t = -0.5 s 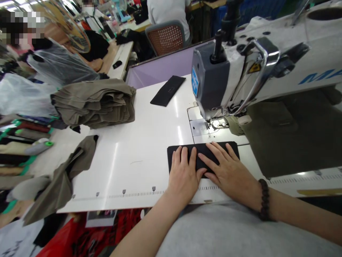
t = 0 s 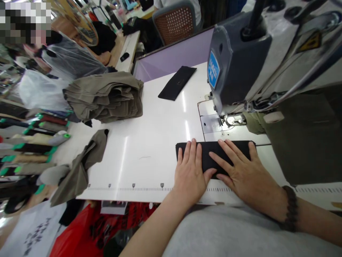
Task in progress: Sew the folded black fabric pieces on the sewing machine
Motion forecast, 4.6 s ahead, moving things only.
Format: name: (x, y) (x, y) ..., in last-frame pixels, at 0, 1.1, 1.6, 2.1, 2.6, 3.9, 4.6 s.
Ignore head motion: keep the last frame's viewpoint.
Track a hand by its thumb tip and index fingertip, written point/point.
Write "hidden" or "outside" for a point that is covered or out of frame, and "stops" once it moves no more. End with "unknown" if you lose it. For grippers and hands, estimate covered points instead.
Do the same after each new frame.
folded black fabric piece: (215, 158) (210, 128) (210, 123) (211, 121) (210, 120) (202, 108) (199, 102)
left hand: (214, 169)/(202, 145) (215, 136)/(210, 119) (222, 137)/(216, 122) (222, 136)/(217, 121) (222, 135)/(218, 121) (219, 129)/(221, 127) (220, 128)/(218, 126)
right hand: (215, 173)/(210, 154) (234, 144)/(226, 139) (234, 140)/(226, 134) (233, 140)/(226, 133) (233, 139)/(227, 132) (231, 134)/(224, 129) (232, 133)/(226, 130)

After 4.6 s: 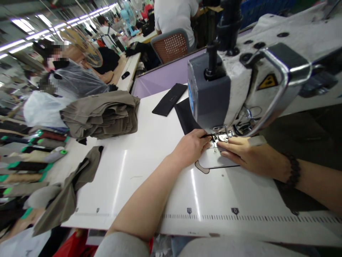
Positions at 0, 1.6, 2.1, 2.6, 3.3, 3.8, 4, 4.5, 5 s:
folded black fabric piece: (190, 120) (183, 146) (180, 139) (179, 138) (185, 145) (199, 155) (204, 150) (203, 142) (203, 140)
left hand: (212, 146)/(211, 143) (212, 155)/(214, 149) (208, 144)/(210, 144) (207, 145)/(209, 143) (171, 145)/(170, 130) (212, 176)/(211, 161) (219, 167)/(215, 150) (216, 152)/(214, 140) (215, 151)/(214, 139)
right hand: (225, 152)/(219, 147) (224, 159)/(220, 153) unknown

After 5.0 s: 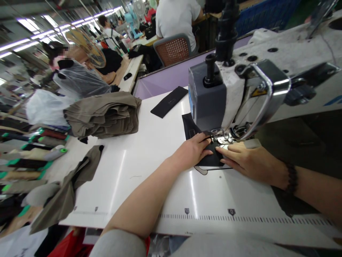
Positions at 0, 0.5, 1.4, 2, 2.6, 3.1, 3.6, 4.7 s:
folded black fabric piece: (202, 141) (202, 140) (195, 130) (192, 124) (182, 144) (187, 158) (187, 159) (184, 149)
left hand: (213, 152)/(212, 141) (213, 152)/(211, 146) (212, 155)/(212, 152) (210, 148)/(211, 145) (215, 159)/(209, 151) (221, 172)/(214, 160) (222, 172)/(215, 161) (212, 163)/(215, 157)

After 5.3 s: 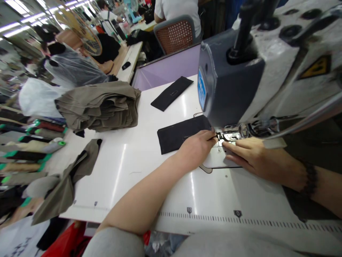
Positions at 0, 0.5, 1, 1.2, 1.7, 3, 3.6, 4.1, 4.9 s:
folded black fabric piece: (185, 135) (184, 132) (180, 99) stops
black and olive fabric piece: (315, 150) (315, 150) (315, 150) (315, 150) outside (229, 184) (225, 182) (224, 183) (227, 185)
left hand: (215, 145)/(218, 142) (214, 143)/(215, 139) (202, 150)/(203, 140) (209, 184)/(214, 171) (261, 224)/(290, 206) (189, 185)/(195, 171) (189, 184)/(193, 175) stops
right hand: (229, 156)/(224, 147) (229, 157)/(223, 147) (259, 165)/(255, 163) (312, 200)/(302, 200) outside (274, 206)/(264, 189) (271, 197)/(262, 187) (270, 195)/(263, 185) (271, 198)/(264, 187)

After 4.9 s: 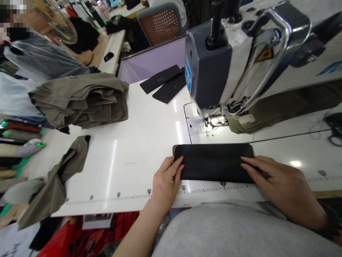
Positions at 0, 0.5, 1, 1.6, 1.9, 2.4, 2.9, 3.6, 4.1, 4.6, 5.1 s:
black and olive fabric piece: (214, 163) (214, 161) (214, 159) (215, 159) (214, 159) (214, 162) (212, 165) (214, 167) (215, 166) (203, 155) (196, 126)
left hand: (181, 165)/(184, 156) (181, 163)/(185, 156) (181, 163)/(185, 156) (182, 163)/(185, 156) (182, 162)/(184, 155) (181, 164)/(184, 156) (181, 163)/(184, 156) (210, 167)/(205, 154) (202, 171)/(183, 145) (199, 157)/(191, 143) (206, 135)/(203, 125)
right hand: (247, 167)/(242, 160) (248, 166)/(242, 161) (247, 165)/(241, 161) (247, 164)/(241, 160) (247, 163)/(241, 152) (246, 162)/(241, 150) (248, 165)/(241, 150) (217, 170)/(211, 158) (215, 172)/(207, 156) (222, 162)/(217, 149) (216, 142)/(208, 135)

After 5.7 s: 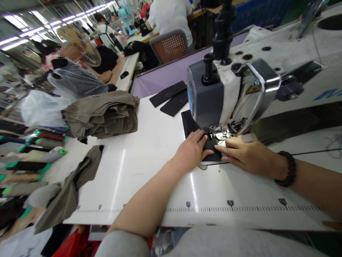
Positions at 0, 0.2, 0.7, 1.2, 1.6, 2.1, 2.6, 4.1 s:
black and olive fabric piece: (201, 138) (201, 137) (201, 137) (201, 137) (201, 136) (200, 135) (198, 135) (189, 119)
left hand: (215, 152)/(208, 138) (214, 151)/(208, 137) (213, 151)/(208, 137) (214, 149)/(208, 136) (213, 149)/(207, 136) (211, 150)/(210, 148) (213, 154)/(213, 153) (208, 141)/(207, 142)
right hand: (223, 155)/(216, 148) (223, 154)/(216, 148) (222, 154)/(216, 147) (221, 154)/(215, 146) (221, 154)/(215, 145) (222, 155)/(216, 148) (224, 161)/(218, 155) (220, 152)/(215, 145)

